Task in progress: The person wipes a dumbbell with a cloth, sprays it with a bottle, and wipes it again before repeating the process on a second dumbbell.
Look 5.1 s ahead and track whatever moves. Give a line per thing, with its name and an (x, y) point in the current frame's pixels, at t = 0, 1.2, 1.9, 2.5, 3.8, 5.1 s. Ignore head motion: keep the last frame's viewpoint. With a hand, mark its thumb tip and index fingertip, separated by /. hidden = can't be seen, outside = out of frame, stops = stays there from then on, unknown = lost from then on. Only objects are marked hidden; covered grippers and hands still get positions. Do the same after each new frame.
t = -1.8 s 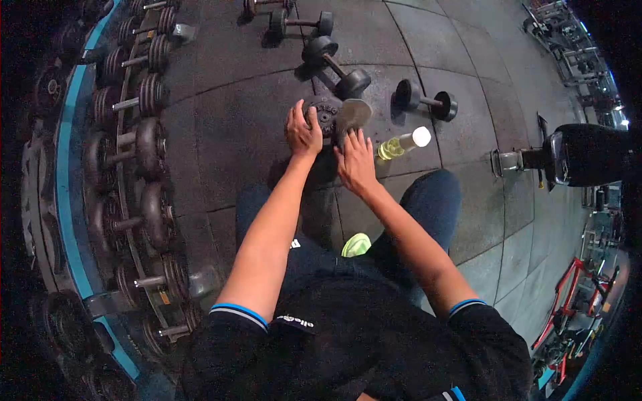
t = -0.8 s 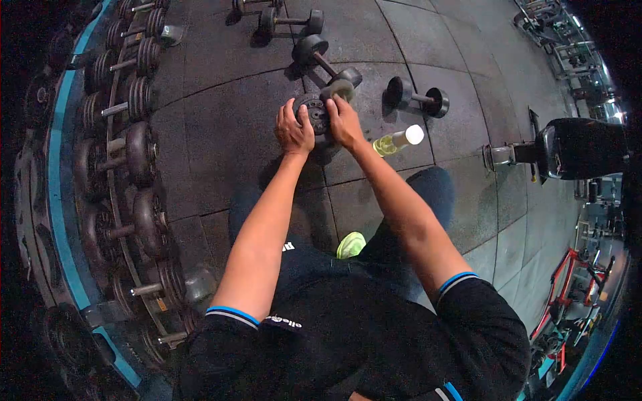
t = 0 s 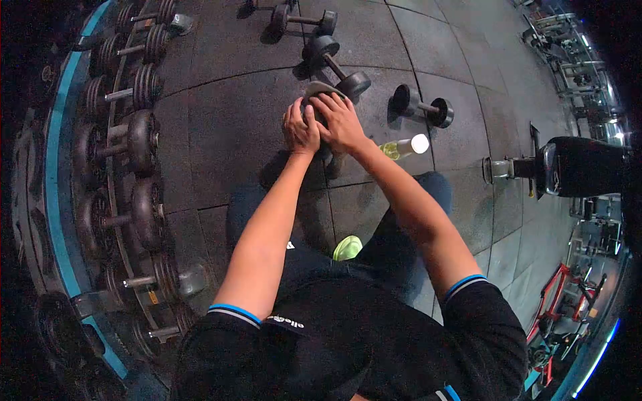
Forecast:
olive-brown cloth: (321, 94) (324, 90) (344, 98) (343, 116) (339, 113) (350, 136)
right hand: (314, 124)/(314, 99) (327, 103)/(323, 95) (336, 120)/(335, 107) (343, 148)/(333, 128) (333, 142)/(326, 121) (345, 160)/(341, 140)

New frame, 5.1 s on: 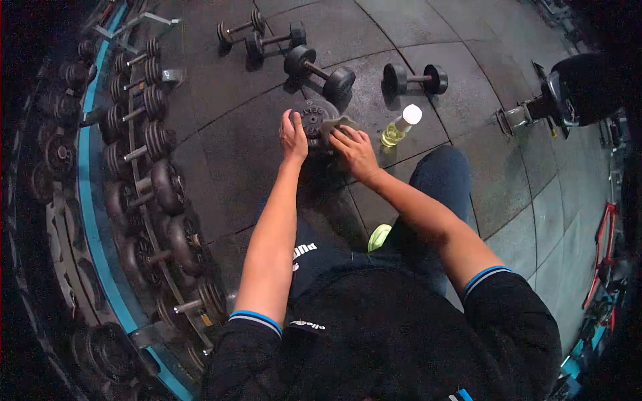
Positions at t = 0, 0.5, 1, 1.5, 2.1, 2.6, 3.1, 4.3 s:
black stacked-plate dumbbell: (315, 130) (309, 125) (291, 132) (307, 121) (323, 127) stops
olive-brown cloth: (339, 129) (334, 125) (329, 124) (322, 102) (343, 120) (339, 153) (334, 155) (331, 165)
left hand: (296, 112)/(289, 109) (274, 109)/(287, 109) (276, 101)/(290, 117) (304, 96)/(299, 95) (333, 107)/(303, 97) (331, 106)/(305, 95) (324, 104)/(303, 97) (316, 101)/(300, 96)
right hand: (343, 153)/(331, 136) (334, 155)/(316, 141) (300, 150)/(284, 130) (328, 105)/(326, 94) (356, 123)/(356, 116) (330, 160)/(332, 146) (334, 147)/(327, 131) (339, 143)/(333, 145)

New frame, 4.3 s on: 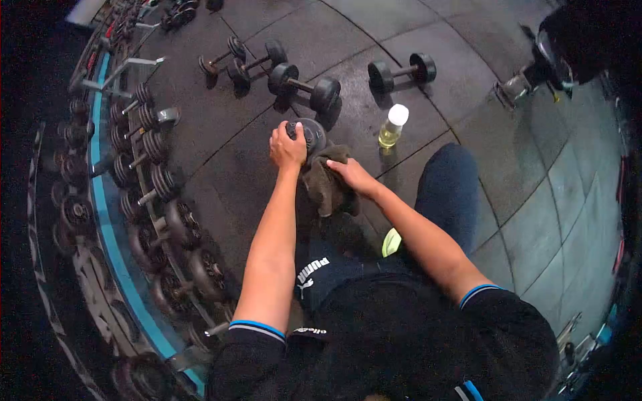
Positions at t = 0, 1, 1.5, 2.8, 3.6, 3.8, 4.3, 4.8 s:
black stacked-plate dumbbell: (310, 143) (313, 153) (313, 152) (294, 163) (289, 177) (296, 170) (368, 198) (505, 244)
olive-brown cloth: (329, 181) (360, 202) stops
left hand: (299, 124)/(285, 122) (223, 234)/(231, 223) (286, 207)/(268, 192) (303, 223)/(282, 200) (260, 214)/(257, 196) (248, 207)/(246, 205) (292, 264)/(294, 264) (235, 397)/(242, 397)
right hand: (329, 162)/(325, 164) (318, 162)/(322, 147) (304, 155)/(306, 142) (291, 171)/(294, 167) (283, 185)/(289, 177) (291, 183)/(299, 178) (355, 208)/(363, 205) (482, 281)/(502, 282)

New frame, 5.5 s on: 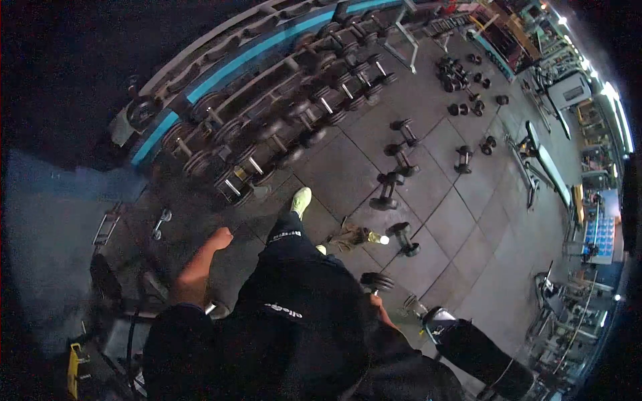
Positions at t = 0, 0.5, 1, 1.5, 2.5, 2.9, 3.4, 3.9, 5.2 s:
black stacked-plate dumbbell: (375, 294) (367, 292) (377, 209) (366, 153) (291, 65) (280, 76) (284, 81) (283, 70) (283, 70)
left hand: (232, 239)/(228, 241) (243, 223)/(239, 228) (236, 156)/(234, 160) (220, 219)/(224, 222) (296, 240)/(301, 244) (321, 236)/(327, 241) (264, 221)/(268, 227) (204, 163)/(206, 169) (223, 208)/(220, 213)
right hand: (367, 290)/(365, 295) (362, 270)/(360, 276) (361, 220)/(361, 227) (361, 154)/(359, 160) (281, 68)/(287, 69) (270, 75)/(272, 78) (276, 82)/(282, 84) (354, 142)/(361, 145) (301, 319)/(299, 322)

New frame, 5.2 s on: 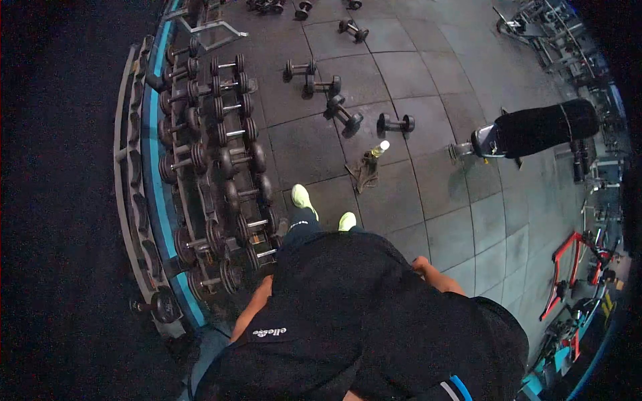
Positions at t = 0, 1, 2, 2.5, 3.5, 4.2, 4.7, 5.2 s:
black stacked-plate dumbbell: (353, 31) (353, 31) (353, 31) (353, 31) (353, 33) (380, 24) (378, 45) (360, 121)
left hand: (277, 274)/(280, 279) (241, 172)/(238, 178) (245, 54)/(246, 58) outside (360, 4)/(361, 10) outside/(357, 0) (254, 28)/(252, 32) (206, 85)/(206, 91)
right hand: (406, 264)/(408, 266) (369, 164)/(372, 167) (357, 44)/(362, 48) (371, 48)/(374, 52) (350, 31)/(353, 33) (375, 21)/(381, 25) (374, 39)/(374, 44) (351, 118)/(352, 127)

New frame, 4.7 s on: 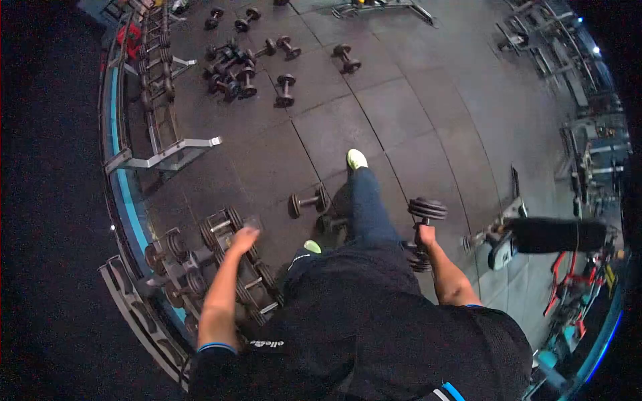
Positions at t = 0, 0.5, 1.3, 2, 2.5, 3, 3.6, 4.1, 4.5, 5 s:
black stacked-plate dumbbell: (424, 233) (402, 322) (413, 365) (411, 351) (370, 307) (362, 291) stops
left hand: (256, 232)/(254, 234) (244, 331)/(246, 333) (320, 382)/(318, 383) outside (374, 356)/(372, 355) (378, 349)/(375, 348) (388, 358)/(384, 358) (388, 362)/(385, 362) (384, 364)/(381, 362) (376, 338)/(371, 336)
right hand: (420, 222)/(418, 227) (396, 324)/(395, 326) (407, 364)/(407, 366) (406, 350)/(409, 347) (366, 307)/(369, 304) (358, 290)/(361, 290) stops

